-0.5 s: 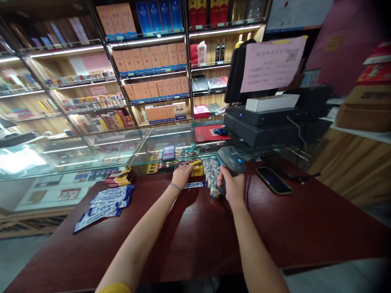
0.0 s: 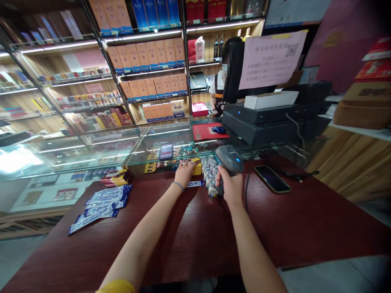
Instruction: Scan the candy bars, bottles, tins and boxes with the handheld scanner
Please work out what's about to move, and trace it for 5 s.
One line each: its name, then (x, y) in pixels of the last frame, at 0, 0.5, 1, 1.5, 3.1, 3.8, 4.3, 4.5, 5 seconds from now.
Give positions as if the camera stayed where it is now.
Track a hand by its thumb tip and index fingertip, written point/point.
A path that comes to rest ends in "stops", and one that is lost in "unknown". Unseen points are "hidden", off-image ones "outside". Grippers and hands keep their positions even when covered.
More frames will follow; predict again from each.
gray handheld barcode scanner: (222, 164) (216, 166) (185, 179) (174, 188) (173, 197) (177, 189) (189, 176) (201, 169) (218, 164)
red and yellow snack packet: hidden hidden (108, 177) (116, 176) (145, 184) (149, 178) (150, 178) (156, 173) (189, 163)
left hand: (193, 172)/(199, 165) (179, 172)/(182, 164) (127, 179)/(130, 171) (119, 184)/(122, 173) (143, 187)/(142, 183) (150, 183)/(147, 179) (149, 181)/(150, 178) (155, 175)/(154, 172) (185, 171)/(182, 164)

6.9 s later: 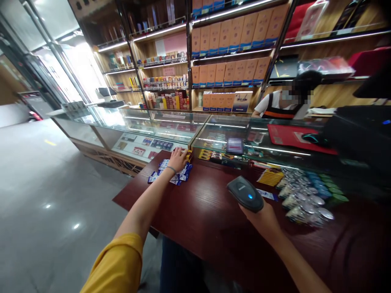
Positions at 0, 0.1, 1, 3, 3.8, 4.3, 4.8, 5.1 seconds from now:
gray handheld barcode scanner: (246, 195) (245, 195) (251, 194) (326, 188) (334, 190) (318, 190) (257, 190) (247, 192)
red and yellow snack packet: (186, 153) (187, 153) (210, 165) (275, 169) (275, 167) (267, 166) stops
left hand: (187, 160)/(188, 150) (189, 160)/(190, 151) (203, 163)/(202, 164) (260, 175)/(271, 172) (275, 182)/(280, 169) (249, 171)/(258, 167) (184, 161)/(190, 155) (183, 162)/(188, 152)
right hand: (240, 203)/(242, 199) (241, 203)/(243, 200) (251, 203)/(255, 192) (310, 187)/(310, 194) (314, 187)/(318, 196) (297, 190)/(300, 201) (247, 197)/(253, 192) (240, 201)/(245, 192)

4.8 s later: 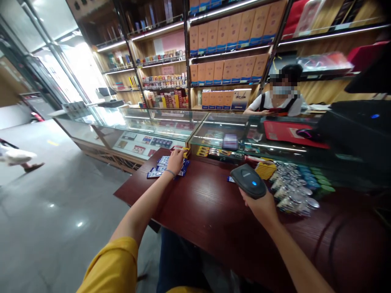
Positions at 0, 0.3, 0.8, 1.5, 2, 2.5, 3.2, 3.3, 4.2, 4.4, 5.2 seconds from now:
gray handheld barcode scanner: (249, 182) (239, 184) (242, 185) (244, 184) (234, 189) (240, 186) (267, 183) (272, 183) (300, 180) (322, 181) (308, 182)
red and yellow snack packet: (183, 150) (183, 150) (183, 151) (206, 166) (207, 167) (209, 164) (257, 157) (262, 160) (266, 159) (270, 160) (261, 159)
left hand: (182, 157)/(187, 151) (180, 158)/(185, 149) (183, 155)/(188, 151) (203, 168)/(202, 163) (203, 170)/(203, 167) (208, 167)/(205, 164) (253, 166)/(260, 159) (260, 170)/(265, 164) (260, 169)/(268, 163) (262, 170)/(271, 164) (204, 155)/(208, 147)
right hand: (239, 188)/(246, 184) (232, 193)/(238, 184) (233, 193)/(239, 184) (240, 192)/(245, 184) (234, 200)/(235, 186) (240, 196)/(241, 184) (258, 193)/(261, 196) (262, 192)/(266, 198) (281, 186)/(286, 197) (302, 185)/(303, 193) (288, 183)/(290, 192)

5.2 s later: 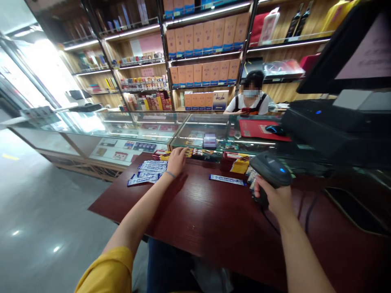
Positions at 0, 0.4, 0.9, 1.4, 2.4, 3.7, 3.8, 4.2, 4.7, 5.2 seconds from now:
gray handheld barcode scanner: (270, 173) (238, 175) (241, 174) (230, 177) (232, 176) (284, 169) (283, 169) (261, 171) (216, 181) (214, 183)
red and yellow snack packet: (161, 153) (166, 154) (167, 152) (192, 165) (192, 163) (241, 154) (242, 154) (237, 154) stops
left hand: (185, 156)/(188, 148) (165, 160)/(168, 152) (166, 155)/(168, 151) (187, 167)/(186, 166) (191, 166)/(188, 163) (243, 164)/(246, 158) (243, 165)/(246, 158) (203, 169)/(204, 163) (164, 167)/(163, 161) (168, 161)/(172, 154)
right hand: (255, 175)/(258, 184) (228, 180)/(233, 189) (229, 180)/(234, 190) (225, 183)/(229, 176) (227, 184)/(229, 176) (269, 170)/(270, 177) (268, 170)/(269, 177) (249, 173)/(251, 185) (211, 190)/(214, 185) (209, 192)/(211, 183)

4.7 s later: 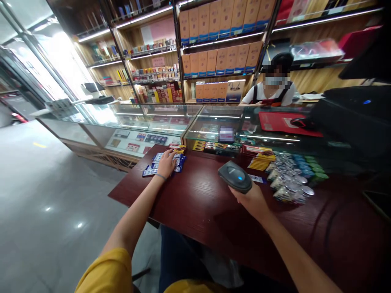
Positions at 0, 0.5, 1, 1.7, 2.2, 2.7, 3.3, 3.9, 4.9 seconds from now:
gray handheld barcode scanner: (235, 177) (232, 179) (239, 178) (233, 181) (238, 178) (268, 175) (326, 169) (324, 170) (238, 181)
red and yellow snack packet: (177, 148) (180, 148) (184, 144) (207, 160) (207, 161) (219, 154) (264, 149) (264, 148) (258, 148)
left hand: (178, 160)/(177, 154) (181, 154)/(185, 147) (185, 147)/(186, 140) (200, 161)/(201, 160) (204, 162)/(202, 160) (220, 156)/(217, 150) (266, 159)/(274, 153) (263, 162)/(272, 151) (160, 175)/(161, 166)
right hand: (230, 186)/(232, 181) (227, 187)/(228, 179) (234, 185)/(237, 179) (235, 191)/(236, 176) (237, 188)/(239, 176) unknown

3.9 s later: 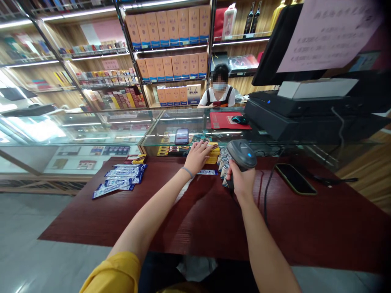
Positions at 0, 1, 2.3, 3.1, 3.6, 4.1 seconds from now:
gray handheld barcode scanner: (241, 157) (190, 179) (195, 175) (214, 163) (230, 159) (233, 159)
blue and white stick packet: (108, 190) (104, 191) (161, 170) (170, 165) (203, 174) (203, 167)
left hand: (209, 158)/(212, 147) (115, 192)/(115, 182) (164, 169)/(164, 165) (170, 171)/(173, 163) (196, 178)/(202, 175) (197, 172)/(205, 168)
right hand: (228, 158)/(230, 166) (184, 188)/(189, 178) (193, 185)/(196, 173) (205, 170)/(210, 170) (220, 163)/(224, 168) (222, 162)/(225, 167)

